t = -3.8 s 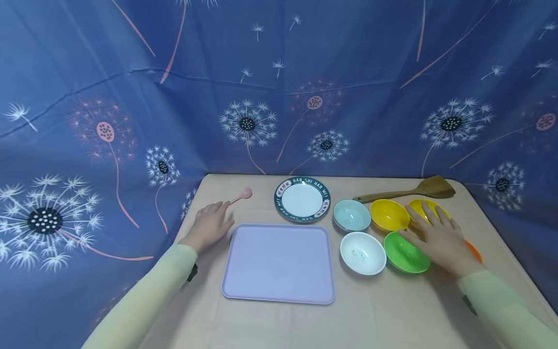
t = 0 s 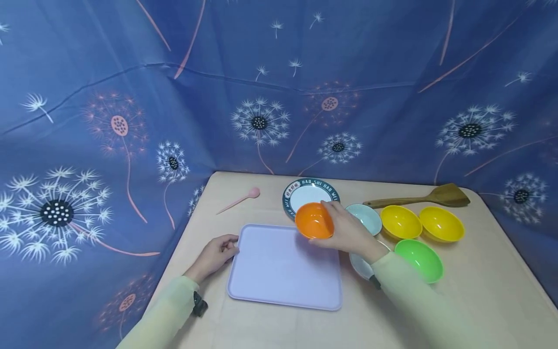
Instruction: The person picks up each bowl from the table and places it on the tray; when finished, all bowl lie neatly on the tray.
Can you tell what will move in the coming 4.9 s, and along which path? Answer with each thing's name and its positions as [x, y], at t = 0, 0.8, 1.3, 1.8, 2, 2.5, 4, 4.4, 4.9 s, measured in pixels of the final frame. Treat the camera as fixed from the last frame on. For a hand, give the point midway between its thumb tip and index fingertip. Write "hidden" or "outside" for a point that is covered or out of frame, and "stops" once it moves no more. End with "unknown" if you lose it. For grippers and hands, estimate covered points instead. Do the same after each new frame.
orange bowl: [315, 222] [264, 233] [252, 230] stops
right hand: [320, 221] [270, 233] [257, 230] [253, 230] [259, 228] [316, 208] [457, 225] [455, 226] [466, 227]

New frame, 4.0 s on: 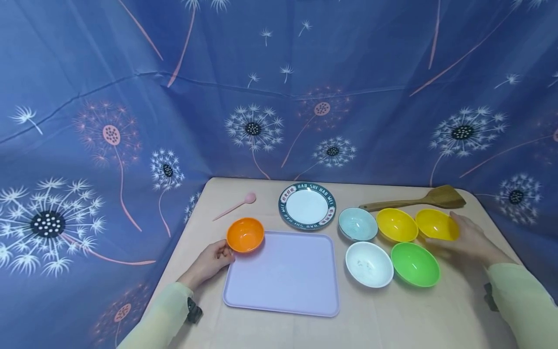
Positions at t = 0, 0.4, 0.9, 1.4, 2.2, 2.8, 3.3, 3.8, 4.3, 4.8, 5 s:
yellow bowl: [438, 227] [438, 226] [447, 229] [437, 219] [343, 227] [284, 258] [250, 279] [235, 285] stops
right hand: [453, 227] [451, 227] [462, 228] [443, 219] [348, 227] [288, 259] [253, 279] [238, 286] [235, 287] [260, 270] [287, 256]

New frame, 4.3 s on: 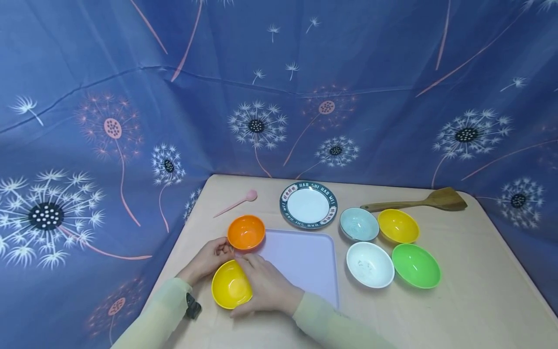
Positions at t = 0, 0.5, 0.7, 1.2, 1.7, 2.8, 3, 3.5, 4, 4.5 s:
green bowl: [416, 266] [416, 266] [416, 266] [416, 266] [418, 266] [424, 265] [423, 259] [386, 237] [328, 235] [295, 240]
right hand: [236, 286] [262, 268] [289, 255] [374, 243] [424, 262] [431, 264] [429, 258] [391, 237] [333, 234] [300, 240]

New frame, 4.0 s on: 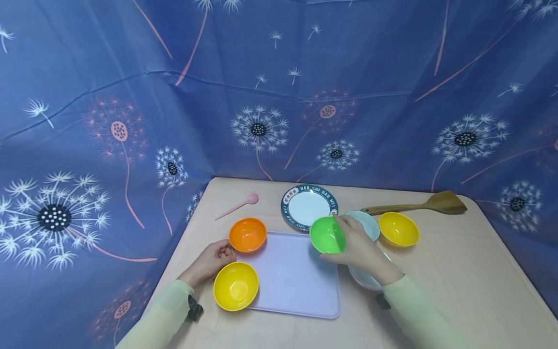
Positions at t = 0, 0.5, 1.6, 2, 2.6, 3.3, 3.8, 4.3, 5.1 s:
green bowl: [329, 237] [296, 242] [284, 238] stops
yellow bowl: [398, 230] [398, 230] [398, 230] [398, 230] [398, 230] [399, 227] [401, 227] [403, 223] [347, 242]
right hand: [334, 236] [301, 241] [288, 239] [311, 226] [384, 215] [402, 228] [407, 228] [409, 224] [350, 241]

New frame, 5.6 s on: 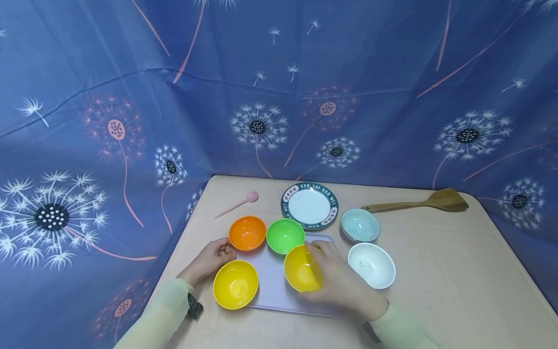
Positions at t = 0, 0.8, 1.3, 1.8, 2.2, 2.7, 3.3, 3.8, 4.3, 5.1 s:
yellow bowl: [305, 269] [281, 290] stops
white bowl: [371, 266] [371, 266] [371, 266] [371, 266] [371, 266] [371, 266] [371, 266] [368, 264] [345, 268] [328, 286]
right hand: [307, 271] [281, 291] [280, 293] [324, 262] [366, 260] [376, 266] [375, 266] [372, 264] [349, 269] [330, 287]

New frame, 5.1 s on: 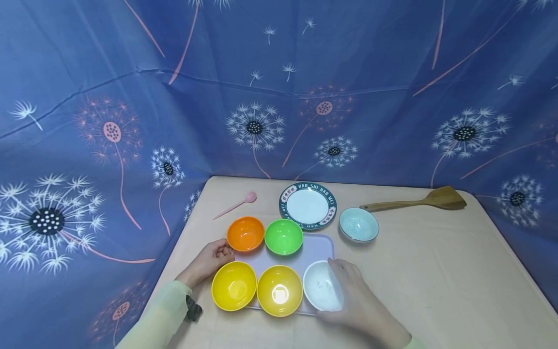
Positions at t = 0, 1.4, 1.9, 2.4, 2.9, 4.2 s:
right hand: [328, 287] [332, 288] [357, 245] [363, 226] [361, 223] unknown

